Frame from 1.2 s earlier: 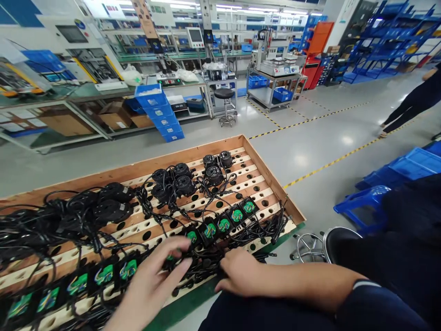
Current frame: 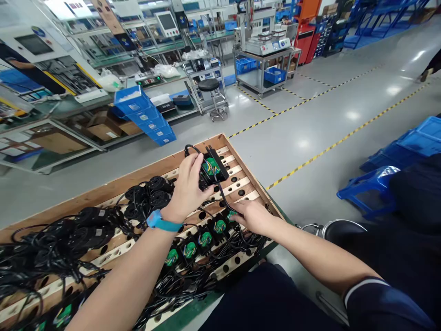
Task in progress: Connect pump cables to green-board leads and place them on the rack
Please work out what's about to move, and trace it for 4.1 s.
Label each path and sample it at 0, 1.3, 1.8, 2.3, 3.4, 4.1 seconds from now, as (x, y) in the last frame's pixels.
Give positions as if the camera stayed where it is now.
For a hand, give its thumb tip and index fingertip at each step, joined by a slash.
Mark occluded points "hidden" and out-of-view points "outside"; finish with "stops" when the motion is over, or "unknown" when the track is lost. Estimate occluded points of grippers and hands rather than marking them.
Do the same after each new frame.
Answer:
black module with green circuit board and cable: (212, 168) (205, 165) (244, 202) (234, 204) (250, 208) (240, 213)
left hand: (212, 185)/(205, 157) (212, 178)/(188, 159) (245, 215)/(239, 191) (237, 215)/(221, 194) (253, 225)/(248, 202) (236, 229)/(229, 212)
right hand: (232, 219)/(230, 209) (243, 209)/(235, 205) (246, 187)/(244, 189) unknown

